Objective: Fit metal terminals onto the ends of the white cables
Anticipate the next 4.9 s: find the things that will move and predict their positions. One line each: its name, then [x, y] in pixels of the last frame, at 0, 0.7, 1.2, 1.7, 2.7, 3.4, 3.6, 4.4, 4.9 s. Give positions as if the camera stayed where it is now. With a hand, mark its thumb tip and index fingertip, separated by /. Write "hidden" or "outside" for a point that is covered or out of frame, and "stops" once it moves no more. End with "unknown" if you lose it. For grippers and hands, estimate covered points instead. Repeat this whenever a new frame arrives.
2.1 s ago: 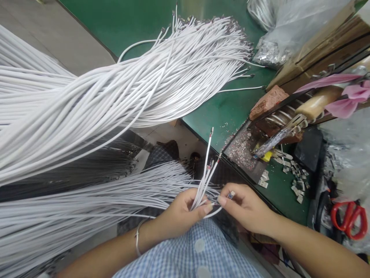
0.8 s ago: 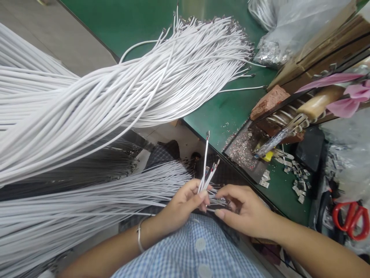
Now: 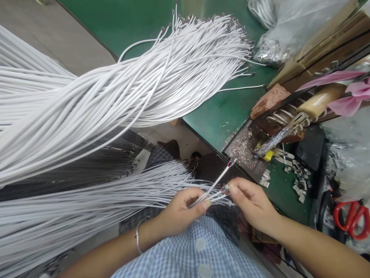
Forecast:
small bunch of white cables: [208, 193] [217, 196] [217, 201] [217, 212] [221, 201] [230, 168] [234, 166] [237, 164] [235, 167]
left hand: [211, 204]/[206, 211] [212, 211]/[221, 216] [209, 213]/[220, 218] [210, 228]/[219, 232] [216, 210]/[221, 214] [221, 172]/[221, 179] [224, 170]/[224, 177] [229, 168]/[229, 176] [226, 169]/[224, 178]
right hand: [230, 188]/[231, 201] [220, 206]/[216, 202] [229, 191]/[235, 205] [227, 194]/[230, 203] [224, 205]/[222, 208] [259, 179]/[253, 179] [259, 175]/[255, 176] [260, 172]/[257, 171] [260, 178]/[255, 177]

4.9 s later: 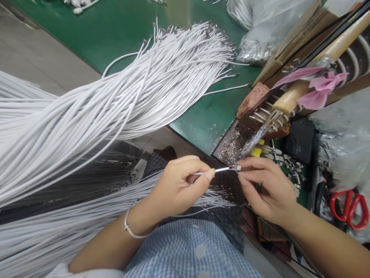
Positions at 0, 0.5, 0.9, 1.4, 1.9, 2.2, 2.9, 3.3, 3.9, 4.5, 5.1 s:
small bunch of white cables: [221, 170] [223, 166] [222, 161] [225, 163] [225, 163] [224, 166] [227, 164] [227, 165] [220, 174] [219, 171] [217, 192]
left hand: [212, 173]/[212, 182] [214, 170]/[216, 171] [215, 165]/[217, 169] [216, 167]/[219, 170] [216, 168]/[219, 171] [212, 172]/[217, 175] [214, 169]/[221, 173] [212, 170]/[220, 174] [208, 177]/[212, 181] [210, 173]/[211, 177] [210, 190]/[211, 196]
right hand: [247, 179]/[240, 179] [245, 176]/[240, 177] [243, 174]/[240, 173] [244, 172]/[240, 173] [246, 173]/[242, 174] [245, 174]/[240, 175] [246, 177]/[240, 177] [246, 179]/[239, 177] [244, 184]/[236, 184] [243, 186]/[236, 187] [242, 199]/[233, 200]

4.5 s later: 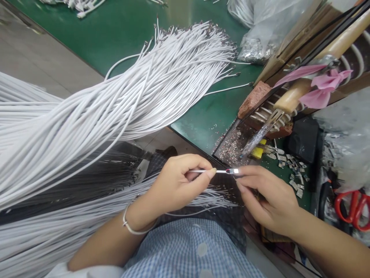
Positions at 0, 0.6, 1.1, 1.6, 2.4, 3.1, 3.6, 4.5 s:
small bunch of white cables: [220, 171] [218, 192] hidden hidden hidden hidden hidden hidden
bunch of white cables with metal plugs: hidden hidden hidden hidden [167, 117] [189, 163] [190, 171] [192, 196]
left hand: [212, 173]/[212, 178] [212, 190]/[212, 196] unknown
right hand: [244, 187]/[237, 187] [244, 200]/[234, 201] unknown

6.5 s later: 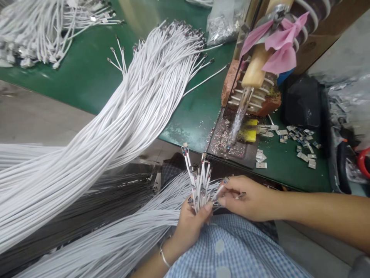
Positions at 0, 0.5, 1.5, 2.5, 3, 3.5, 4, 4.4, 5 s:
bunch of white cables with metal plugs: [201, 188] [207, 188] [204, 189] [201, 187] [191, 183] [195, 182] [182, 170] [202, 182] [178, 170]
left hand: [209, 203]/[207, 208] [216, 205]/[216, 197] [212, 205]/[213, 203] [213, 205]/[210, 203] [206, 197]/[202, 195] [212, 198]/[208, 197] [203, 187]/[199, 186] [222, 198]/[216, 193] [201, 183]/[198, 182]
right hand: [222, 202]/[220, 205] [222, 196]/[226, 204] [219, 193]/[220, 198] [223, 197]/[225, 198] [224, 196]/[226, 201] [223, 193]/[227, 198] [240, 223]/[221, 196] [228, 208]/[215, 191] [233, 196]/[234, 202]

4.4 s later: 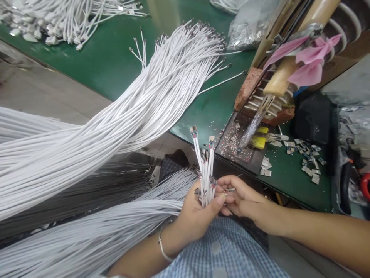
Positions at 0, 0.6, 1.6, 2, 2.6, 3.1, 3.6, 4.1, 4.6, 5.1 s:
bunch of white cables with metal plugs: [206, 179] [185, 164] [202, 146] [209, 141] [212, 142] [214, 143] [216, 137] [217, 130] [219, 125] [219, 124]
thin solder wire: hidden hidden [237, 174] [241, 170] [238, 175] [237, 180] [240, 175] [243, 166] [245, 163] [245, 163]
left hand: [225, 198]/[218, 192] [206, 179]/[203, 178] [222, 168]/[220, 173] [222, 162]/[219, 166] [225, 165]/[223, 170] [224, 170]/[220, 175] [227, 163]/[224, 169] [230, 157]/[229, 162] [233, 154]/[231, 158] [233, 153]/[232, 159]
right hand: [229, 208]/[217, 189] [236, 196]/[237, 203] [246, 185]/[249, 195] [248, 185]/[252, 193] [248, 188]/[248, 194] [248, 193]/[246, 198] [252, 187]/[251, 194] [253, 177]/[248, 184] [256, 174]/[253, 181] [255, 173]/[253, 181]

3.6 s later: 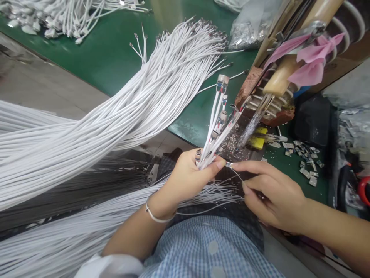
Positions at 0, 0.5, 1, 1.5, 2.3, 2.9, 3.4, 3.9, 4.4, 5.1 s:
bunch of white cables with metal plugs: [214, 137] [215, 129] [217, 124] [217, 123] [220, 124] [222, 125] [224, 124] [225, 125] [221, 130] [216, 142]
thin solder wire: [238, 175] [240, 166] [243, 163] [242, 164] [241, 163] [241, 164] [241, 162] [241, 164] [238, 165] [236, 178]
left hand: [225, 163]/[221, 169] [228, 157]/[226, 162] [231, 154]/[228, 158] [231, 153]/[229, 159] [229, 155]/[226, 160] [230, 156]/[226, 159] [231, 156]/[228, 159] [231, 157]/[228, 159] [229, 159]/[227, 162] [224, 170]/[220, 173]
right hand: [249, 187]/[247, 195] [250, 178]/[245, 185] [253, 175]/[250, 182] [252, 174]/[249, 182] [249, 175]/[246, 180] [249, 176]/[246, 182] [250, 175]/[249, 181] [249, 174]/[247, 181] [248, 177]/[245, 184] [246, 186]/[241, 193]

